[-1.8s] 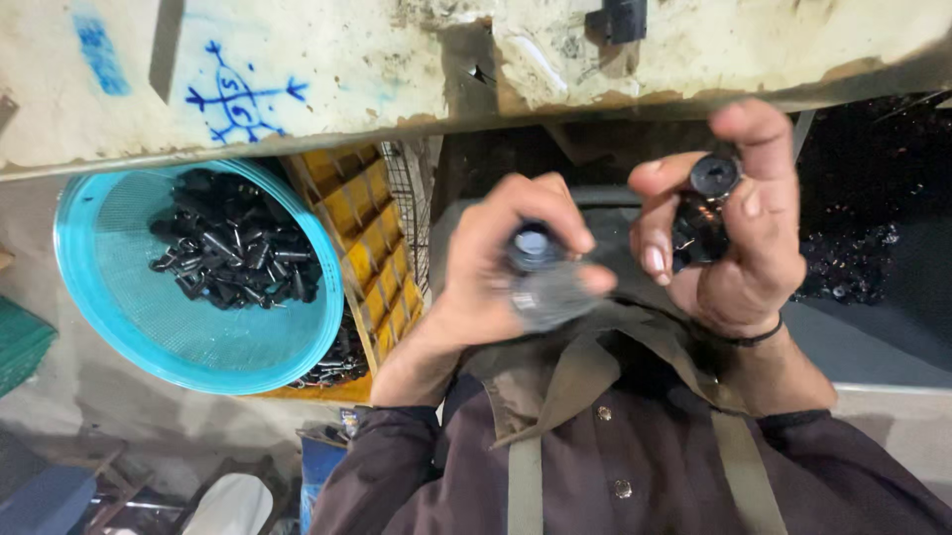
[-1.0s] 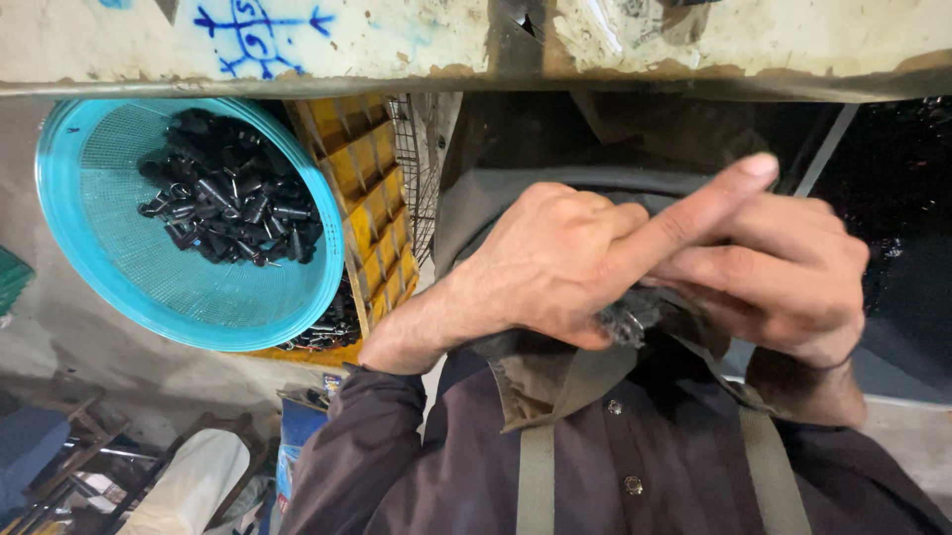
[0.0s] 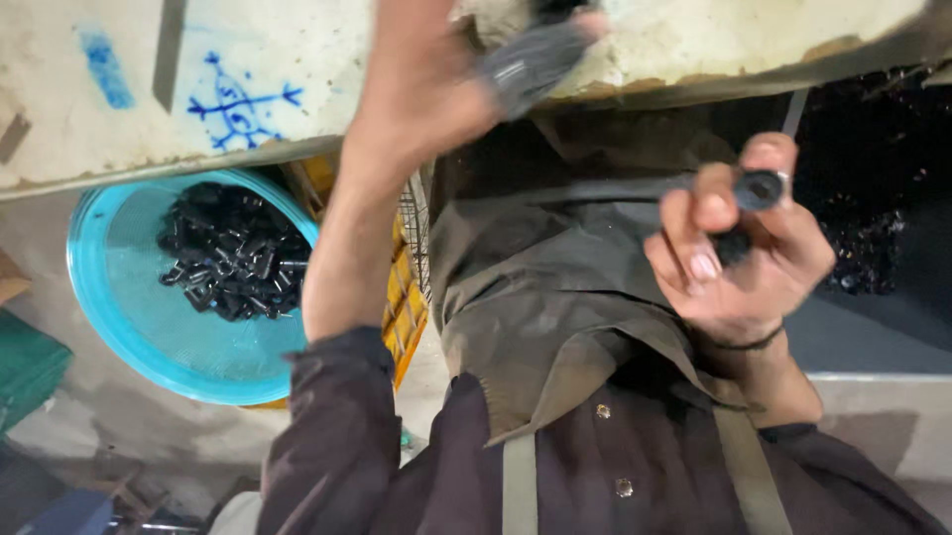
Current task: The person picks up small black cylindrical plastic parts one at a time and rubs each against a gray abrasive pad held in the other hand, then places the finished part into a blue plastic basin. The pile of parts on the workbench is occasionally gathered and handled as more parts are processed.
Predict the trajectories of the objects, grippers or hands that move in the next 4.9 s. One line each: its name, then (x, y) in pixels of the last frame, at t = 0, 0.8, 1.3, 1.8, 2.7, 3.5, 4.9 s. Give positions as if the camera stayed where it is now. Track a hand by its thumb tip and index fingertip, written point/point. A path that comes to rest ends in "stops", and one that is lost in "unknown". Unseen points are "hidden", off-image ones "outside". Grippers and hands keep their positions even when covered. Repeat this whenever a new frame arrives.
black cylindrical lock housing: hidden hidden hidden hidden (348, 53) (469, 167) hidden
small round black switch insert: (729, 247) (670, 207) (631, 181) (717, 162) hidden hidden hidden
right hand: (779, 205)/(761, 164) (651, 294)/(627, 251) (669, 186)/(625, 159) (748, 179)/(713, 145) (648, 149)/(638, 95) (664, 160)/(606, 121) (611, 263)/(601, 241)

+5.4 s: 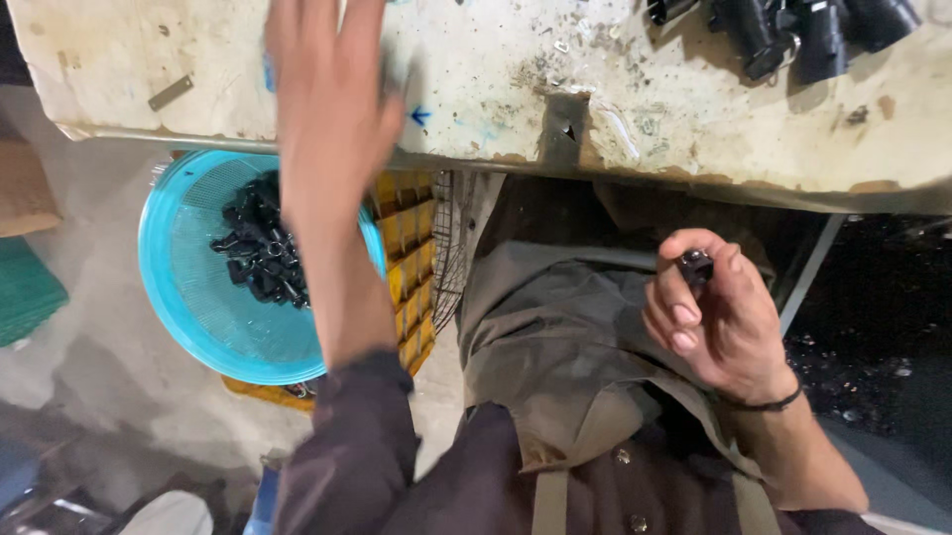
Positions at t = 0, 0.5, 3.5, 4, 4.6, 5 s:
black cylindrical lock housing: hidden hidden outside (552, 107) (602, 224) (727, 331)
small round black switch insert: (695, 267) (723, 273) hidden hidden hidden hidden
small round black switch insert: hidden hidden hidden outside outside (847, 304)
right hand: (732, 252)/(681, 233) (760, 291)/(756, 274) outside/(936, 266) outside outside (881, 322)/(859, 288)

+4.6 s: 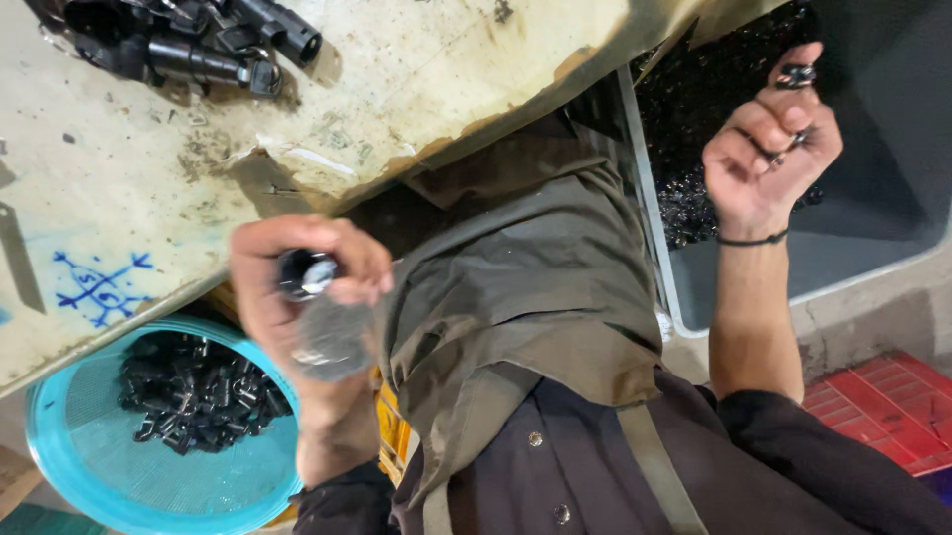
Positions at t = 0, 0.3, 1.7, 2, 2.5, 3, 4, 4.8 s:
black cylindrical lock housing: (303, 275) (530, 262) (476, 255) (467, 252) (472, 258) (463, 262) (453, 322) hidden
small round black switch insert: (796, 76) (639, 151) (524, 217) (519, 215) (528, 212) (528, 212) hidden hidden
left hand: (367, 278)/(334, 245) (557, 257)/(536, 228) (518, 248)/(489, 221) (515, 247)/(475, 223) (508, 243)/(479, 218) (512, 244)/(466, 214) (492, 344)/(418, 234) (420, 323)/(387, 218)
right hand: (809, 82)/(816, 60) (675, 150)/(638, 132) (552, 214)/(556, 209) (552, 198)/(552, 194) (544, 188)/(545, 188) (558, 206)/(555, 192) (460, 318)/(455, 306) (446, 327)/(410, 321)

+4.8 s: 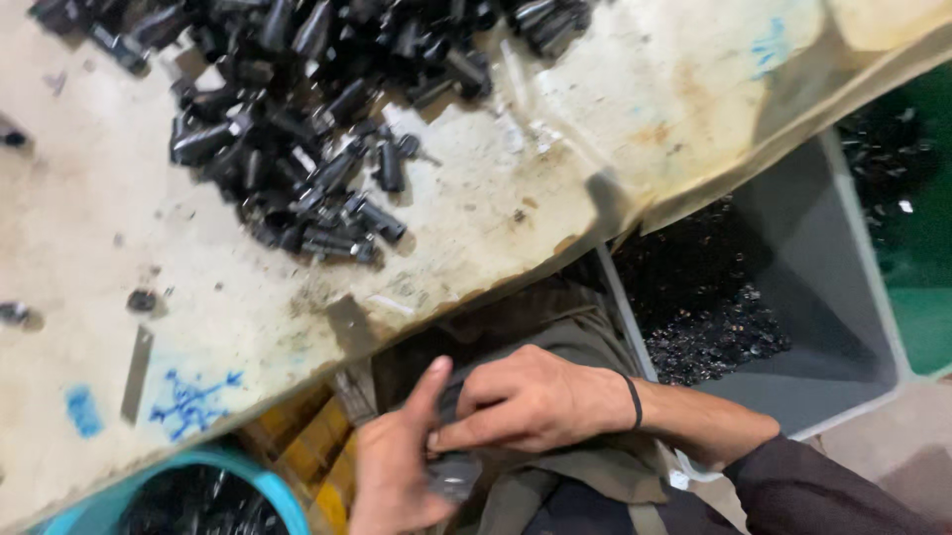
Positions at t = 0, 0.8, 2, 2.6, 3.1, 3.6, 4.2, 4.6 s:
black cylindrical lock housing: hidden (316, 262) (484, 426) hidden hidden hidden hidden hidden
black cylindrical lock housing: hidden hidden hidden hidden hidden (327, 409) (463, 410) hidden
small round black switch insert: hidden (542, 332) (502, 415) hidden hidden hidden hidden hidden
left hand: (453, 454)/(433, 357) (317, 293)/(296, 257) (515, 449)/(459, 354) (278, 514)/(199, 480) (290, 292)/(262, 300) (357, 426)/(359, 390) (499, 401)/(461, 369) (530, 475)/(477, 352)
right hand: (487, 443)/(459, 437) (564, 311)/(518, 315) (502, 411)/(506, 402) (519, 333)/(505, 304) (529, 334)/(497, 352) (540, 344)/(523, 335) (535, 379)/(537, 353) (503, 427)/(494, 410)

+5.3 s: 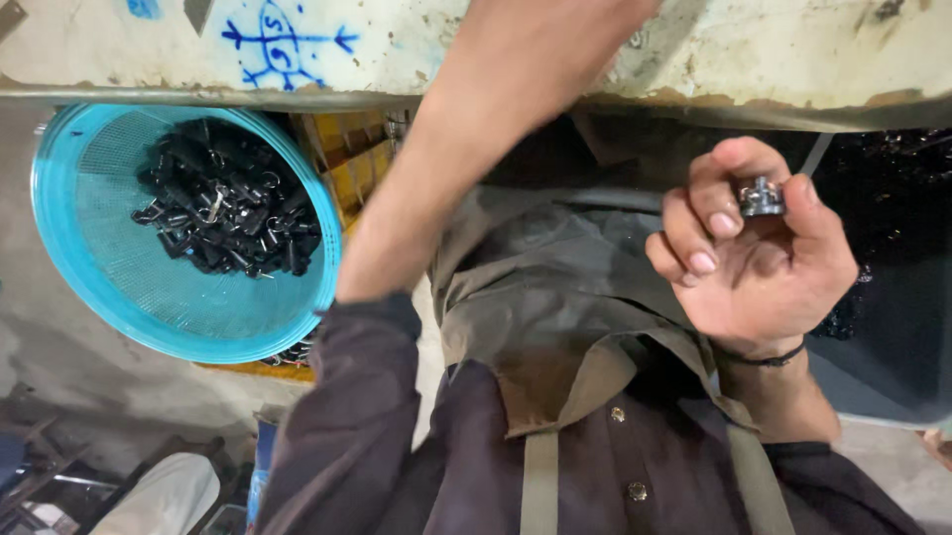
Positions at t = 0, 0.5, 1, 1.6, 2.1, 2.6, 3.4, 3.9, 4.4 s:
black cylindrical lock housing: hidden (587, 207) (647, 288) hidden hidden hidden hidden hidden hidden
small round black switch insert: (760, 198) (767, 214) (669, 275) hidden hidden hidden hidden hidden hidden
small round black switch insert: hidden hidden hidden hidden (711, 190) (793, 206) (675, 257) hidden hidden
small round black switch insert: hidden hidden hidden hidden hidden hidden hidden (781, 139) (740, 207)
right hand: (809, 191)/(738, 171) (827, 236)/(795, 208) (674, 308)/(680, 275) (706, 328)/(702, 303) (756, 189)/(704, 182) (835, 222)/(792, 198) (697, 271)/(699, 251) (819, 143)/(810, 106) (768, 229)/(768, 169)

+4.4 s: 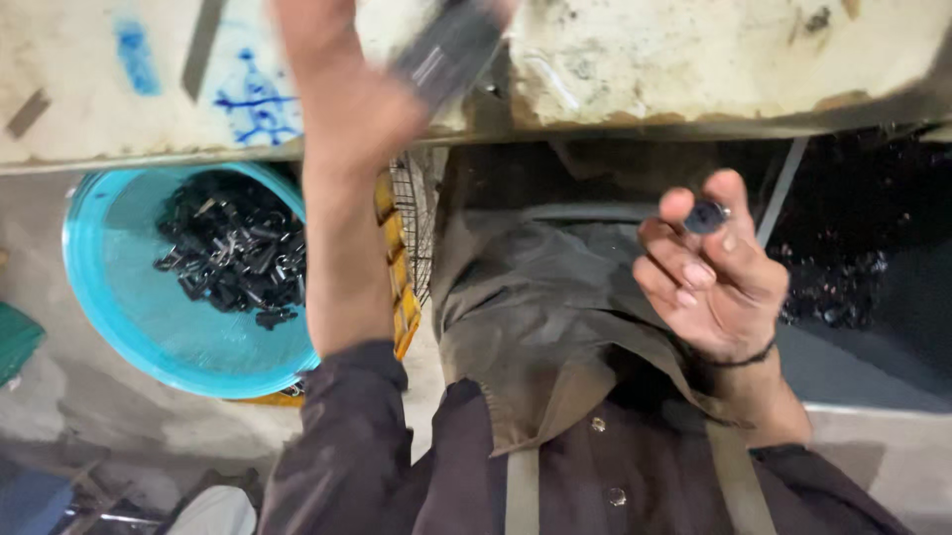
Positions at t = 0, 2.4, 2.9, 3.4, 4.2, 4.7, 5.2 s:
black cylindrical lock housing: hidden hidden hidden (667, 183) (624, 279) hidden hidden
small round black switch insert: hidden hidden hidden hidden hidden (731, 183) (730, 203)
right hand: (734, 236)/(726, 179) (721, 146)/(722, 138) (899, 174)/(881, 150) outside (642, 283)/(651, 258) (719, 227)/(687, 169) (769, 205)/(726, 180)

